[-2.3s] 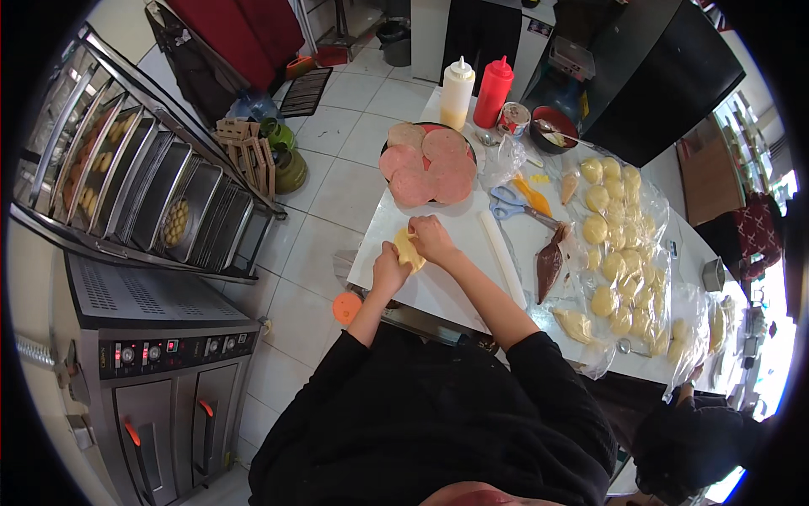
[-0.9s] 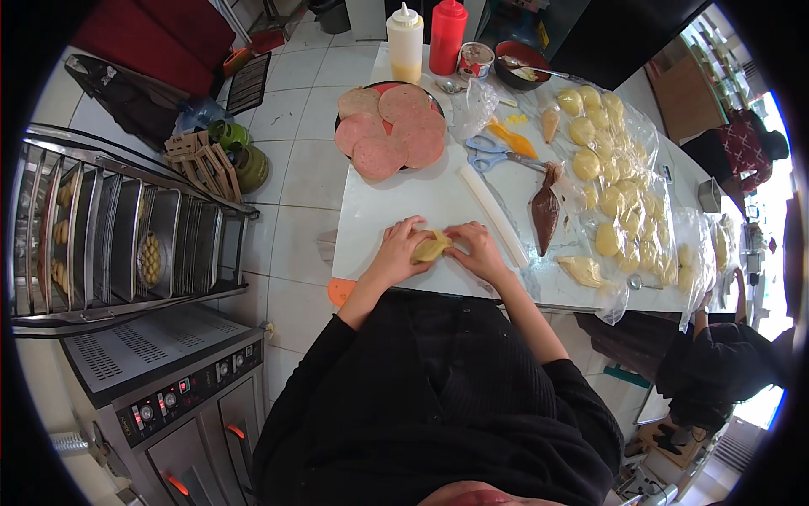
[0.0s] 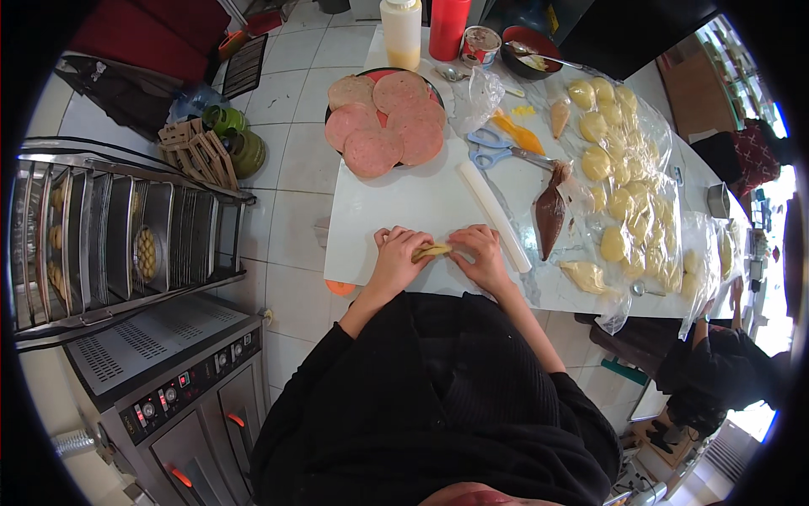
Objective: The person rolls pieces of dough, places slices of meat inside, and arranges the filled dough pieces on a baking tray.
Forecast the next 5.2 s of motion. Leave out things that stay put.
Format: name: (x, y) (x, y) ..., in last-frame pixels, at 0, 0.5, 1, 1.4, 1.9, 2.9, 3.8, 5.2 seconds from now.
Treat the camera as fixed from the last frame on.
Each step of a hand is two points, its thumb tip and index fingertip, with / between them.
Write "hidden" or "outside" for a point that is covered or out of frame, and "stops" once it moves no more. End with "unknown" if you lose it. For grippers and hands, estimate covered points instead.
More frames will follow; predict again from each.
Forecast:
yellow dough piece: (434, 250) (435, 250) (434, 246) (436, 246) (431, 246) (421, 245) (417, 247) (403, 248)
left hand: (433, 258)/(430, 248) (432, 256)/(430, 245) (429, 251)/(428, 247) (428, 251)/(429, 246) (421, 251)/(419, 243) (412, 250)/(410, 245) (406, 252)/(402, 244) (392, 252)/(389, 245)
right hand: (453, 253)/(451, 242) (450, 249)/(450, 241) (448, 248)/(446, 243) (447, 250)/(446, 242) (439, 246)/(440, 240) (430, 247)/(431, 244) (417, 249)/(417, 244) (404, 249)/(402, 246)

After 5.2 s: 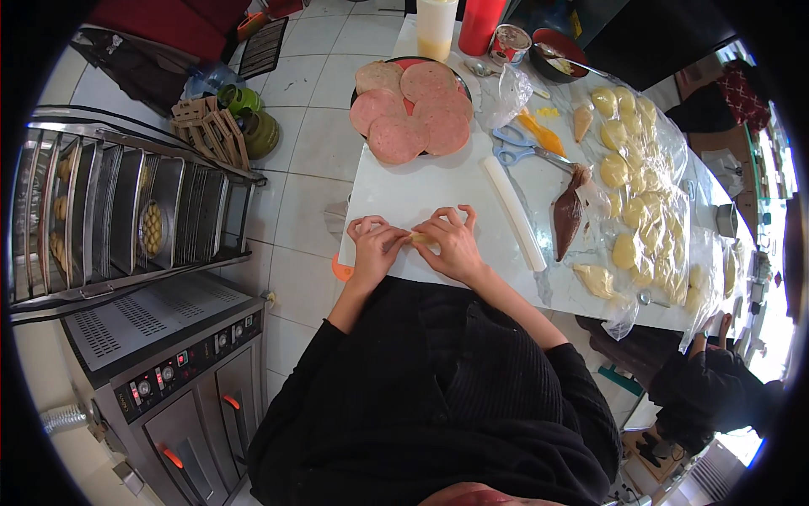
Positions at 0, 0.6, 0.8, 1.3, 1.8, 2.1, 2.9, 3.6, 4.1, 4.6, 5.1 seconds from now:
yellow dough piece: (420, 238) (415, 238) (415, 238) (411, 240) (418, 239) (427, 239) (438, 236) (443, 239) (449, 239) (439, 237) (432, 238)
left hand: (408, 242)/(406, 234) (406, 243)/(405, 234) (405, 245)/(405, 234) (403, 243)/(401, 239) (407, 243)/(406, 233) (417, 243)/(418, 237) (424, 244)/(423, 235) (432, 244)/(433, 234) (438, 245)/(440, 238) (422, 246)/(422, 233) (425, 242)/(424, 236)
right hand: (422, 239)/(420, 236) (419, 239)/(417, 232) (415, 240)/(415, 236) (412, 241)/(413, 236) (424, 244)/(425, 239) (434, 243)/(433, 237) (449, 242)/(451, 236) (458, 247)/(458, 242) (466, 244)/(467, 237) (470, 243)/(468, 232) (439, 243)/(440, 238)

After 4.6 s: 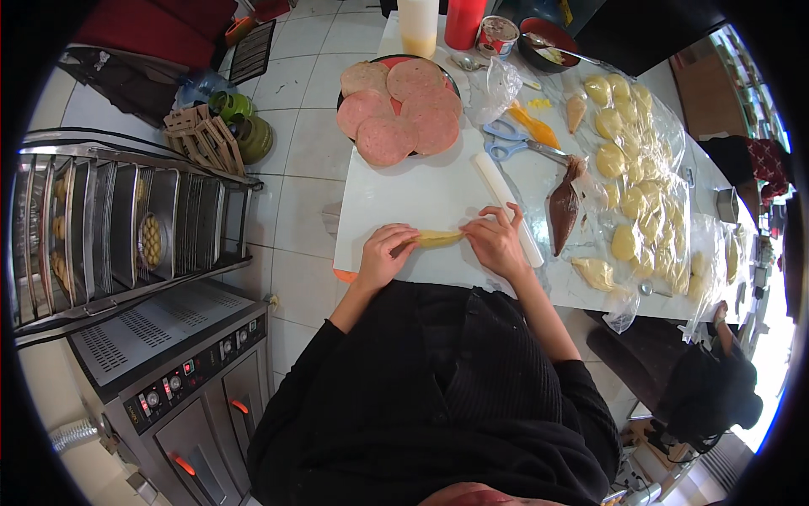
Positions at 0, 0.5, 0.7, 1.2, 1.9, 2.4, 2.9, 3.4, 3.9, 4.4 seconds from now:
yellow dough piece: (434, 237) (426, 238) (422, 239) (421, 238) (417, 238) (424, 235) (437, 236) (437, 237) (437, 236) (429, 239)
right hand: (466, 241)/(463, 230) (434, 242)/(434, 238) (437, 241)/(438, 238) (423, 242)/(424, 236) (431, 241)/(433, 234) (432, 244)/(433, 235) (452, 240)/(452, 234) (456, 242)/(457, 237) (466, 241)/(466, 234) (452, 248)/(445, 223)

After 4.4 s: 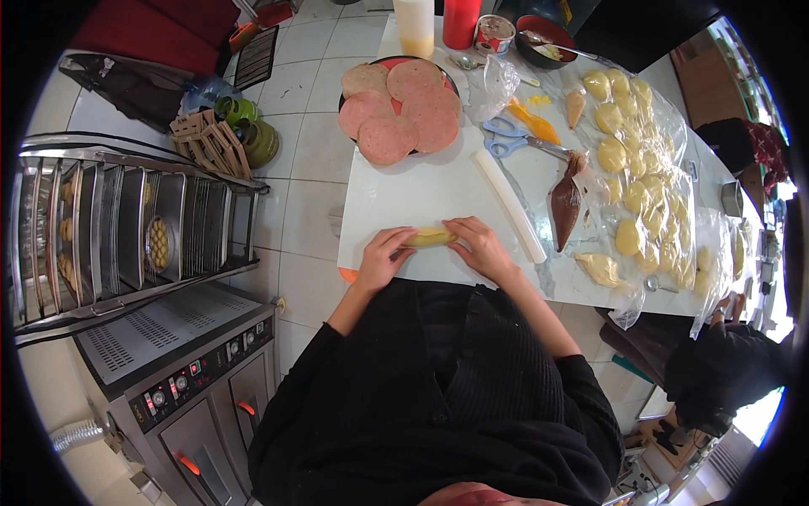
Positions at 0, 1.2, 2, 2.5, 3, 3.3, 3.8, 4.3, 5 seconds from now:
yellow dough piece: (431, 237) (446, 227) (445, 220) (445, 222) (445, 222) (446, 224) (444, 225) (450, 221) (455, 219)
left hand: (414, 255)/(413, 229) (432, 232)/(433, 215) (433, 234)/(435, 214) (430, 236)/(431, 214) (418, 232)/(418, 224) (425, 236)/(423, 222) (433, 235)/(437, 211) (434, 213)/(421, 205) (446, 224)/(446, 214)
right hand: (454, 245)/(447, 221) (461, 230)/(460, 217) (471, 224)/(465, 210) (473, 230)/(467, 214) (476, 226)/(471, 211) (474, 222)/(471, 213) (467, 230)/(458, 211) (468, 215)/(473, 205) (481, 223)/(480, 215)

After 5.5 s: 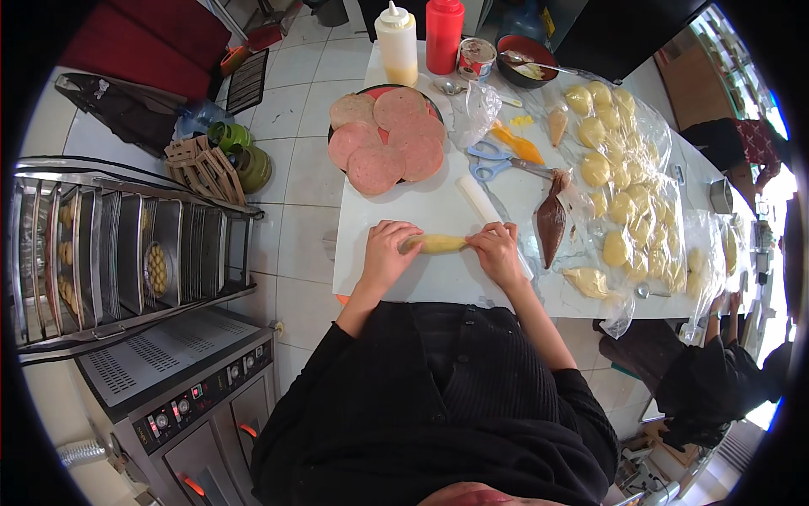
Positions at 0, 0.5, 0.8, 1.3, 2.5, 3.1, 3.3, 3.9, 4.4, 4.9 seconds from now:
yellow dough piece: (437, 243) (438, 241) (443, 242) (440, 242) (421, 245) (423, 245) (416, 246) (432, 243) (441, 240) (447, 242)
left hand: (419, 246)/(418, 234) (427, 253)/(427, 240) (436, 248)/(432, 239) (434, 245)/(431, 240) (412, 249)/(410, 244) (410, 250)/(407, 243) (407, 250)/(404, 243) (424, 249)/(422, 239) (433, 246)/(430, 235) (441, 245)/(439, 237)
right hand: (471, 248)/(468, 240) (461, 249)/(461, 239) (458, 246)/(458, 238) (451, 245)/(451, 241) (430, 247)/(430, 241) (422, 245)/(422, 241) (421, 249)/(421, 243) (440, 247)/(439, 239) (454, 245)/(454, 239) (459, 248)/(458, 242)

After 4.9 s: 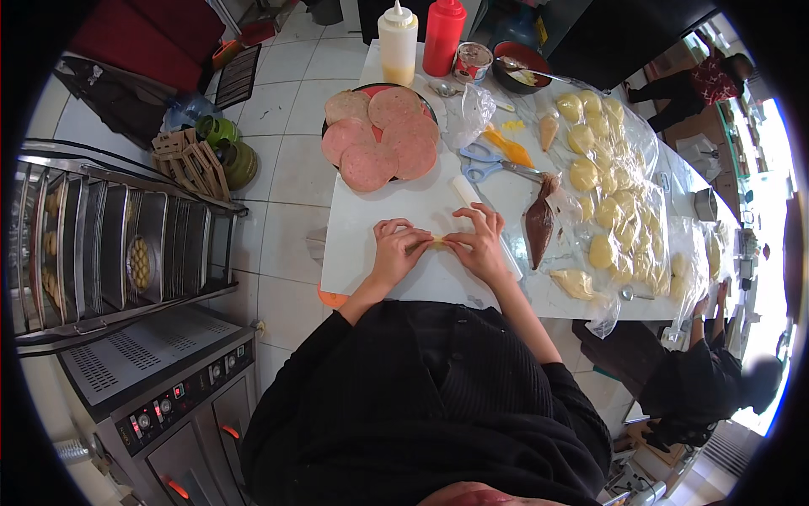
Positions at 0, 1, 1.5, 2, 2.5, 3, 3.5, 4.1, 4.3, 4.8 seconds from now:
left hand: (431, 245)/(429, 236) (429, 246)/(428, 233) (412, 259)/(412, 234) (415, 254)/(418, 232) (424, 226)/(410, 229) (412, 251)/(414, 230) (406, 248)/(405, 233) (424, 248)/(426, 227) (413, 253)/(418, 230) (405, 249)/(412, 224)

